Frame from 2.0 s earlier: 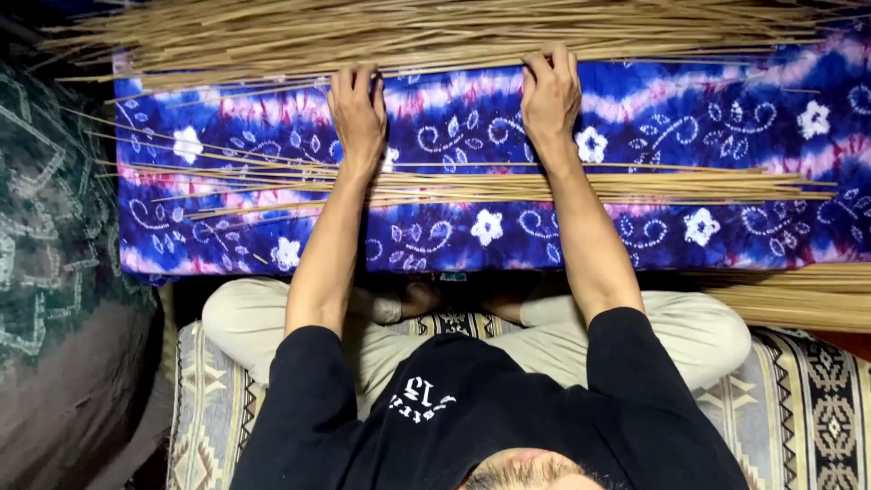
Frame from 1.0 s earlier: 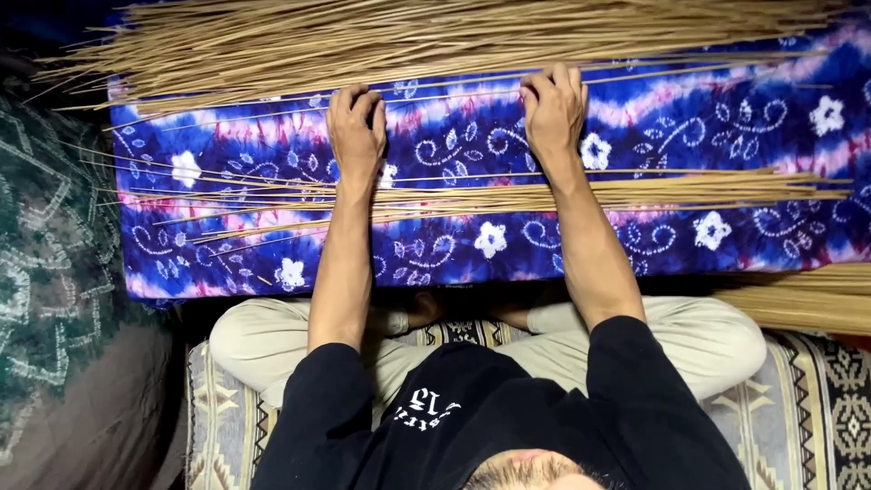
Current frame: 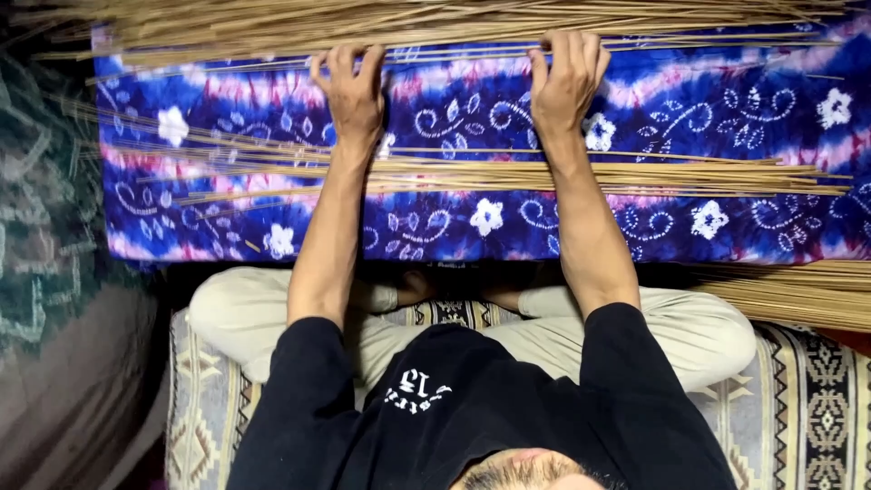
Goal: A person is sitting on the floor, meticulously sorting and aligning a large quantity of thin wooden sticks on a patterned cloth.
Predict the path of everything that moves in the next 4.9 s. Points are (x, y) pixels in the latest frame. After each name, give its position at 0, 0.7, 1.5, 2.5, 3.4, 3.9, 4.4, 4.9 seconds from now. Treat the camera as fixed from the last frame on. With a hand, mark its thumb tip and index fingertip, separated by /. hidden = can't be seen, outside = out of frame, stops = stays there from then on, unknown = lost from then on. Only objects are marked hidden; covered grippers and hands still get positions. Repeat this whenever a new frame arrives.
thin wooden stick: (463, 57) (452, 117) (470, 138) hidden hidden hidden hidden hidden
thin wooden stick: (460, 45) (460, 45) (460, 45) (458, 71) (455, 78) (462, 115) (464, 112) hidden
left hand: (393, 58)/(386, 46) (416, 120)/(432, 96) (444, 138)/(430, 124) (443, 67)/(440, 65) (434, 81)/(431, 74) (417, 123)/(424, 124) (439, 133)/(425, 135) (440, 45)/(430, 30)
right hand: (530, 40)/(540, 38) (523, 111)/(523, 112) (504, 129)/(516, 121) (513, 66)/(514, 61) (510, 87)/(510, 87) (508, 119)/(511, 121) (511, 150)/(517, 146) (516, 40)/(518, 40)

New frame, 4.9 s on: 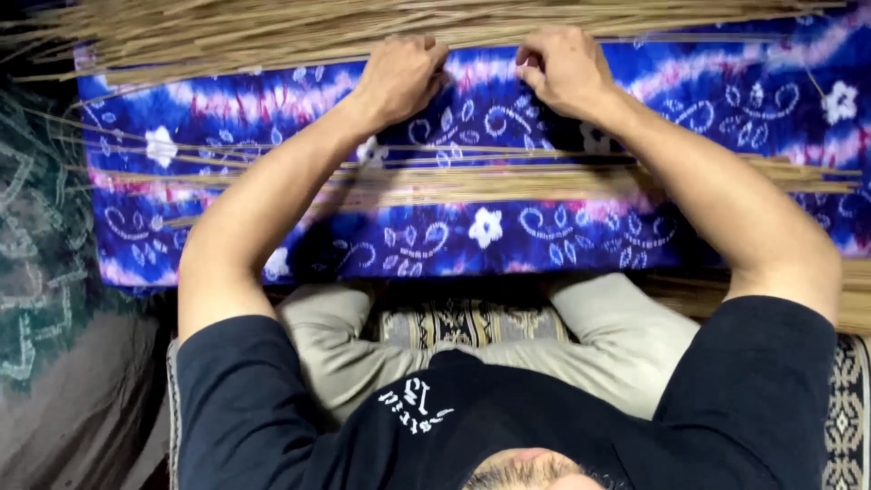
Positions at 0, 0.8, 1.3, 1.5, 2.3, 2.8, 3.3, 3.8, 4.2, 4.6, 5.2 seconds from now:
thin wooden stick: hidden hidden hidden hidden (490, 48) (499, 41) (518, 80) (532, 78) (547, 83) (549, 68) (542, 70)
left hand: (443, 71)/(433, 57) (461, 49)/(455, 39) (465, 52)/(455, 41) (457, 44)/(449, 39) (442, 54)/(446, 24) (385, 76)/(389, 57) (383, 128)/(412, 115) (454, 109)/(473, 103) (496, 110)/(527, 99) (500, 132)/(535, 87) (518, 113)/(533, 101)
right hand: (522, 67)/(525, 66) (507, 43)/(508, 36) (510, 39)/(511, 34) (524, 36)/(514, 37) (561, 46)/(548, 40) (582, 19)/outside (674, 20)/outside (565, 78)/(619, 20) (497, 130)/(516, 78) (516, 96)/(519, 64) (535, 103)/(523, 90)

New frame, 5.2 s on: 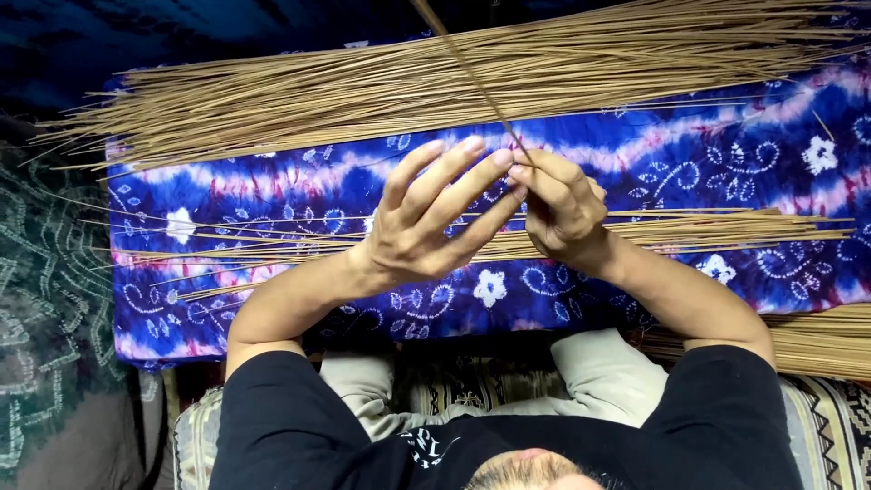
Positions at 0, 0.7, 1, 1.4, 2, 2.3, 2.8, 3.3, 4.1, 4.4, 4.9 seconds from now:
thin wooden stick: (525, 154) (450, 198) (456, 208) (452, 207) (448, 206) (448, 206) (448, 206) (448, 206) hidden hidden hidden
thin wooden stick: hidden hidden hidden hidden hidden hidden hidden (460, 110) (363, 140) (383, 164) (403, 195)
left hand: (505, 198)/(518, 189) (469, 193)/(477, 192) (440, 207)/(442, 213) (456, 225)/(455, 216) (437, 118)/(431, 113) (439, 111)/(431, 106) (447, 111)/(438, 105) (459, 121)/(441, 95) (377, 144)/(393, 127) (375, 168)/(386, 161) (398, 201)/(399, 183)
right hand: (523, 176)/(510, 167) (487, 192)/(480, 178) (523, 208)/(527, 209) (536, 220)/(541, 215) (512, 115)/(513, 108) (504, 99)/(508, 99) (513, 96)/(515, 96) (530, 94)/(527, 95) (553, 120)/(554, 119) (539, 143)/(544, 142) (521, 171)/(532, 181)

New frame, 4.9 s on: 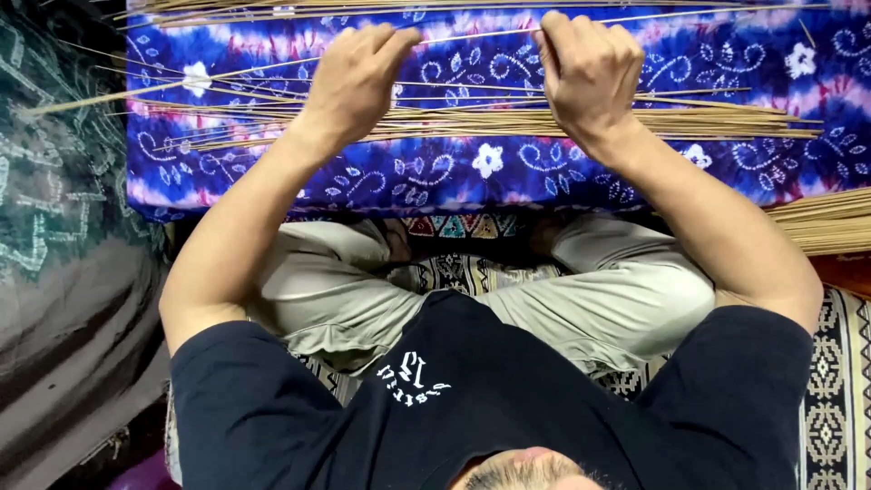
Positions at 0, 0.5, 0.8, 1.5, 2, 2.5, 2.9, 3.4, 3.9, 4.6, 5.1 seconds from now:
thin wooden stick: (419, 42) (400, 102) (416, 117) (489, 117) (519, 110) (530, 119) (502, 132) (472, 133) (519, 102) (512, 114) (536, 109)
left hand: (414, 47)/(416, 32) (343, 151)/(349, 155) (402, 142)/(414, 137) (476, 164)/(494, 159) (465, 136)/(479, 128) (474, 132)/(487, 109) (483, 111)/(500, 111) (440, 104)/(460, 99) (458, 120)/(454, 119) (424, 132)/(413, 126) (508, 136)/(510, 99)
right hand: (539, 21)/(549, 34) (515, 3)/(516, 0) (477, 91)/(474, 37) (469, 147)/(467, 117) (500, 132)/(493, 111) (508, 137)/(526, 127) (497, 152)/(510, 151) (491, 156)/(500, 145) (546, 111)/(542, 111) (543, 134)/(550, 133) (602, 105)/(604, 106)

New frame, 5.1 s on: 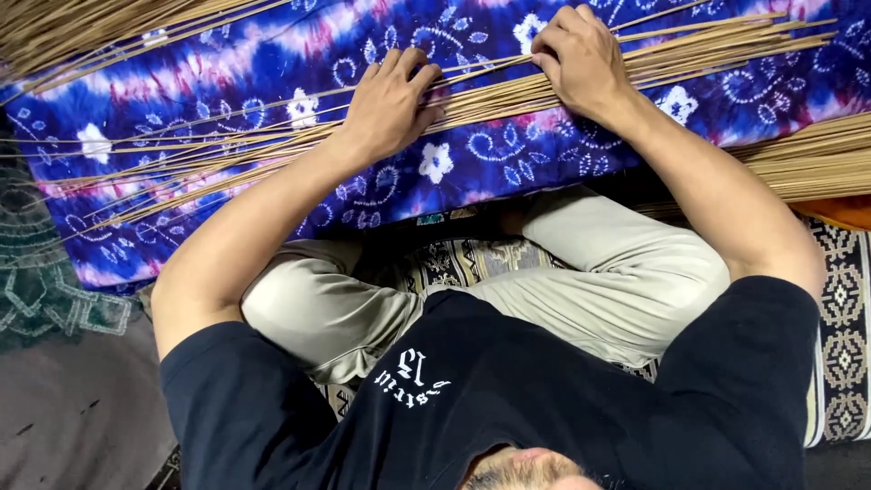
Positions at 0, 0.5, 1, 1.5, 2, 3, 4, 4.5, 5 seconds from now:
thin wooden stick: hidden hidden hidden hidden outside (395, 17) (396, 22) outside outside
left hand: (443, 109)/(434, 69) (439, 110)/(427, 68) (437, 105)/(416, 94) (368, 51)/(353, 20) (331, 45)/(301, 6) (301, 40)/(294, 27) (312, 39)/(305, 31) (300, 15)/(285, 7) outside
right hand: (537, 50)/(538, 51) (571, 50)/(575, 51) (557, 64)/(574, 61) (469, 18)/outside outside outside (451, 3)/(442, 5) outside outside

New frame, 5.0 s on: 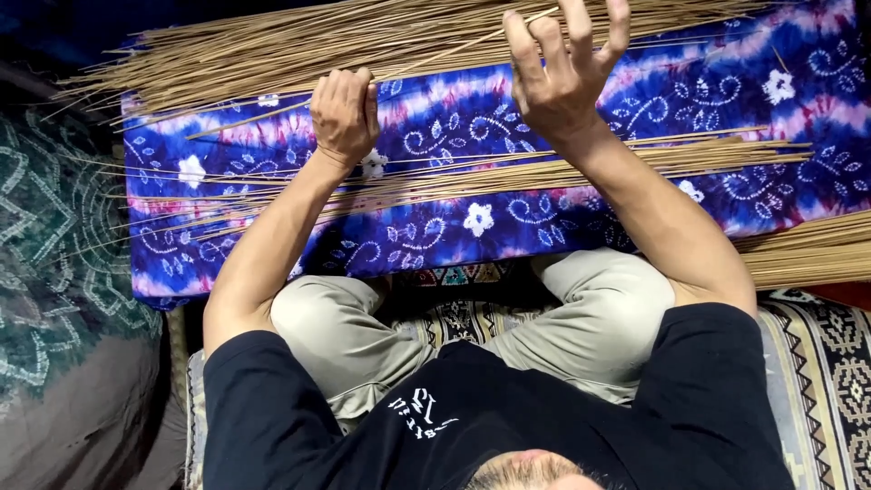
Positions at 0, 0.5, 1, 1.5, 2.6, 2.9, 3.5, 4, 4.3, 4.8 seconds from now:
thin wooden stick: (446, 53) (420, 53) (427, 67) (444, 77) (489, 90) (481, 95) (470, 104) (439, 140) (455, 156) (458, 157)
left hand: (370, 82)/(371, 75) (362, 78)/(369, 60) (403, 85)/(409, 67) (432, 91)/(440, 67) (484, 129)/(490, 111) (475, 132)/(478, 114) (468, 102)/(460, 71) (461, 140)/(449, 144) (423, 170)/(433, 167) (427, 165)/(434, 164)
right hand: (533, 34)/(508, 9) (498, 21)/outside (436, 78)/(448, 25) (472, 88)/(494, 24) (468, 103)/(461, 74) (467, 111)/(453, 84) (525, 120)/(520, 129) (470, 149)/(467, 139) (476, 153)/(482, 154) (490, 157)/(499, 157)

